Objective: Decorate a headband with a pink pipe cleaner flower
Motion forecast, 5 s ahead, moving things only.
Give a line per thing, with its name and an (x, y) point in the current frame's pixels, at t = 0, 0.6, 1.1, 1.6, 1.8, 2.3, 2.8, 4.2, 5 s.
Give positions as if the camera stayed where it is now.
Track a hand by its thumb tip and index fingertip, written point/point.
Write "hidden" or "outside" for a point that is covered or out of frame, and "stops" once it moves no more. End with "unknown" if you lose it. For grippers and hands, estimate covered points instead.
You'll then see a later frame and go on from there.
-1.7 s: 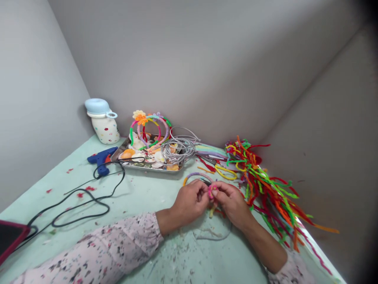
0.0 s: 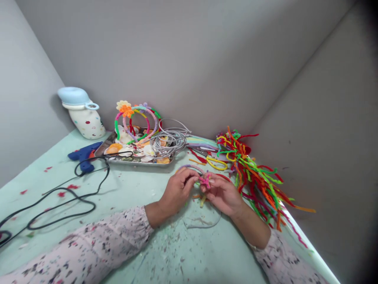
pink pipe cleaner flower: (205, 181) (211, 175) (217, 170) (215, 172) (220, 170) (237, 167) (227, 167) (216, 179) (210, 179)
multicolored fuzzy headband: (189, 166) (189, 166) (193, 167) (193, 154) (188, 127) (204, 162) (210, 169) (224, 197) (222, 192)
left hand: (197, 178)/(200, 180) (193, 173)/(196, 170) (179, 177)/(188, 168) (178, 155)/(186, 148) (177, 139)/(174, 128) (187, 163)/(185, 156) (193, 174)/(194, 172) (215, 190)/(213, 184) (209, 185)/(211, 177)
right hand: (209, 182)/(207, 179) (215, 177)/(214, 176) (218, 172)/(219, 171) (217, 174)/(217, 172) (223, 171)/(223, 169) (243, 169)/(244, 168) (232, 167)/(233, 166) (219, 180)/(217, 180) (215, 178)/(208, 179)

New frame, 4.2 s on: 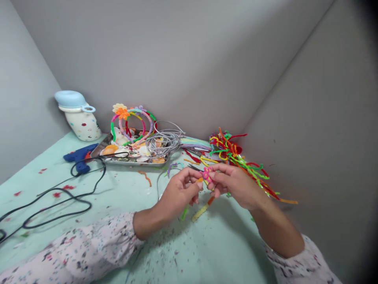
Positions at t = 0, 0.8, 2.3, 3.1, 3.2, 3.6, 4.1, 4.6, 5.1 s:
pink pipe cleaner flower: (206, 174) (201, 175) (202, 176) (200, 180) stops
left hand: (205, 184)/(204, 179) (200, 181)/(202, 173) (198, 183)/(203, 177) (197, 184)/(198, 184) (197, 183)/(199, 184) (196, 184)/(201, 182) (199, 185)/(203, 181) (202, 185)/(205, 190) (201, 188)/(204, 189)
right hand: (209, 175)/(207, 175) (206, 174)/(199, 176) (204, 177)/(201, 176) (203, 181)/(201, 185) (203, 181)/(202, 185) (203, 180)/(203, 184) stops

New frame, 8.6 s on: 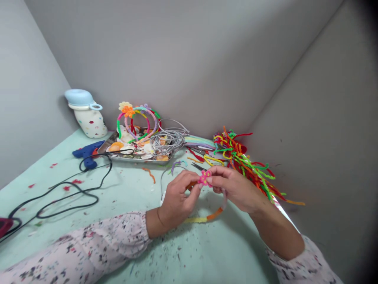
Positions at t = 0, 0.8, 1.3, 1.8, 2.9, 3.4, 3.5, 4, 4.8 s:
left hand: (200, 186)/(205, 182) (203, 181)/(204, 184) (203, 186)/(202, 188) (204, 177)/(207, 181) (208, 185)/(209, 192) (208, 185)/(208, 190) (209, 186)/(208, 191) (206, 188)/(204, 191) (205, 180)/(204, 184)

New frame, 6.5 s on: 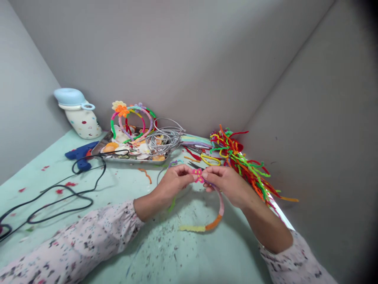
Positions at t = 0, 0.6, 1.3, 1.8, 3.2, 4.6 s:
multicolored fuzzy headband: (207, 183) (205, 178) stops
left hand: (198, 176)/(195, 178) (191, 170)/(194, 172) (193, 175)/(196, 174) stops
right hand: (201, 175)/(202, 179) (203, 177)/(202, 176) (199, 174)/(196, 173) (197, 174)/(196, 170) (196, 176)/(195, 173) (211, 177)/(200, 172)

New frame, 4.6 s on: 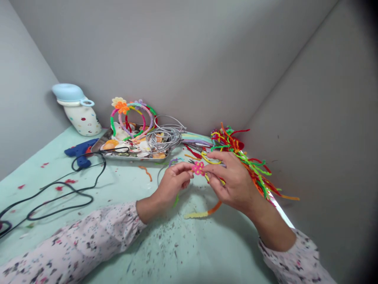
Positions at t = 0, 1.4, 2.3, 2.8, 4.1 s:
pink pipe cleaner flower: (198, 168) (198, 168) (193, 165) (199, 125) (116, 103)
multicolored fuzzy headband: (206, 174) (206, 174) (203, 169) (209, 132) (127, 104)
left hand: (194, 175)/(197, 172) (194, 167)/(193, 170) (188, 161)/(189, 165) (184, 162)/(189, 170) (193, 179)/(195, 182)
right hand: (212, 175)/(201, 170) (205, 172)/(202, 172) (205, 170)/(201, 170) (219, 139)/(219, 152) (144, 109)/(142, 109)

